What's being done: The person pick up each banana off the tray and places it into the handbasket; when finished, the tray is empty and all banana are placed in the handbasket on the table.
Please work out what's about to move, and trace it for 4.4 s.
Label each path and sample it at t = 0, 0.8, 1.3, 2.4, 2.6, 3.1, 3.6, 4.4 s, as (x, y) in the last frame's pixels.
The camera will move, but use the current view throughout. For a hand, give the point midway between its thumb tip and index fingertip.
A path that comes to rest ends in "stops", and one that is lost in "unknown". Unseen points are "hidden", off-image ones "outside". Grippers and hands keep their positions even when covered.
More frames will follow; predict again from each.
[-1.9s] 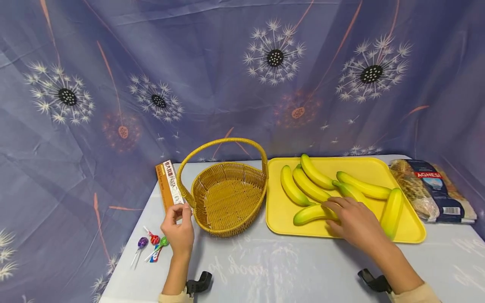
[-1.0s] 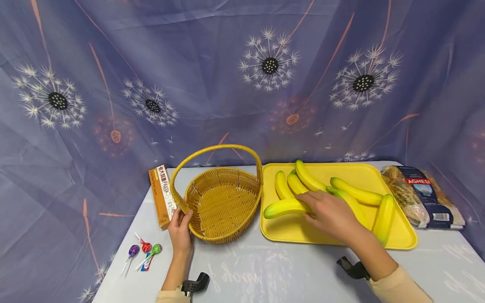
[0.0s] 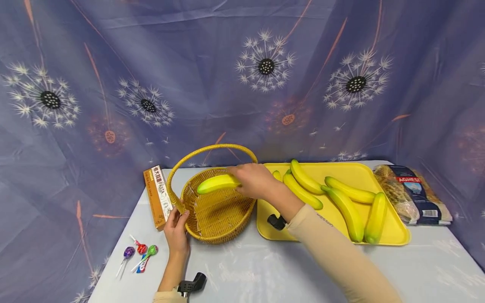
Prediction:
yellow banana: (222, 182) (210, 186) (211, 184) stops
right hand: (229, 181) (218, 186) (216, 185) (222, 183) (234, 186) (309, 192) (348, 203) (341, 200)

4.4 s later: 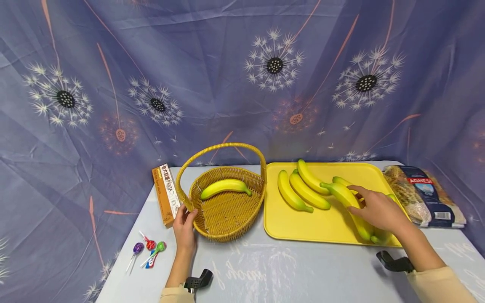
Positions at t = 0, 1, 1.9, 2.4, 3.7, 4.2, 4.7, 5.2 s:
yellow banana: (352, 206) (299, 190) (240, 177) (233, 177) (224, 191) (222, 195) (218, 198) (218, 197)
right hand: (350, 200) (294, 186) (237, 178) (229, 176) (226, 189) (224, 193) stops

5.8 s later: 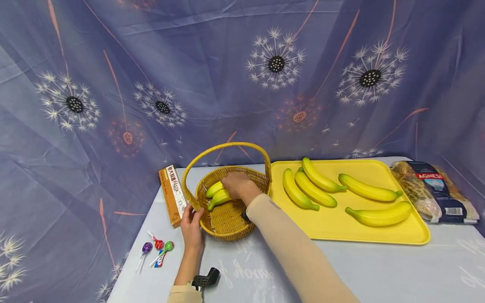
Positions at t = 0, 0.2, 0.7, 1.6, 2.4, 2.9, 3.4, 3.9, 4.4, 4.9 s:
yellow banana: (318, 178) (318, 178) (318, 178) (318, 178) (318, 178) (313, 174) (310, 172) (308, 170) (298, 182) (271, 189)
right hand: (228, 193) (230, 195) (225, 191) (263, 192) (323, 182) (321, 175) (317, 174) (316, 174) (310, 186) (284, 196)

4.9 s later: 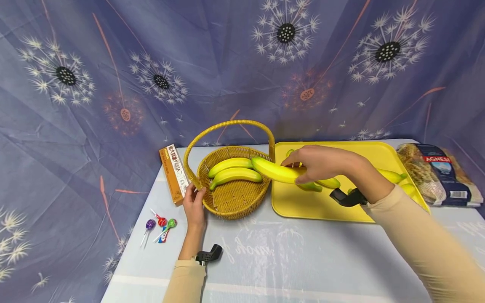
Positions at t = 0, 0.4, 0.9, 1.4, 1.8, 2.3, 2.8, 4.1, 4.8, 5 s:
yellow banana: (277, 173) (253, 175) (235, 177) (233, 184) (235, 195) (230, 201) (235, 200) stops
yellow banana: (327, 182) (327, 182) (327, 182) (327, 182) (327, 182) (327, 182) (327, 182) (311, 170) stops
right hand: (290, 179) (264, 178) (250, 179) (248, 181) (247, 192) (243, 202) (233, 185) (304, 158) stops

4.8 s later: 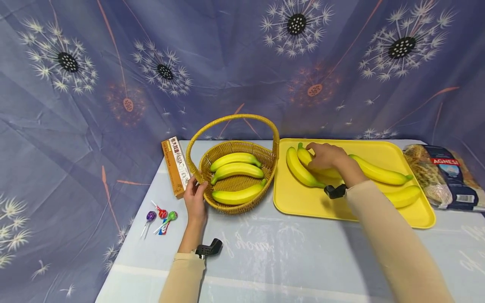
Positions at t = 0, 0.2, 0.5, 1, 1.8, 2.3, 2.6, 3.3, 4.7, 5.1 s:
yellow banana: (317, 166) (317, 165) (315, 169) (302, 175) (252, 163) (236, 167) (231, 176) (229, 185) (235, 184) (235, 184)
right hand: (309, 157) (309, 158) (305, 164) (292, 171) (237, 158) (222, 161) (223, 175) (225, 186) (241, 177) (273, 179)

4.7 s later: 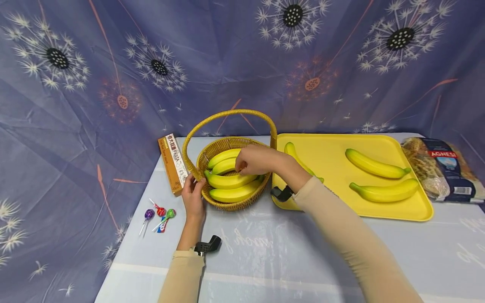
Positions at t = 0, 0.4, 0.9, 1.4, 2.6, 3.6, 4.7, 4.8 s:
yellow banana: (296, 160) (296, 160) (298, 166) (297, 163) (293, 178) (250, 161) (221, 176) (219, 176)
right hand: (238, 174) (270, 175) (296, 164) (298, 161) (284, 171) (241, 152) (211, 162) (209, 163)

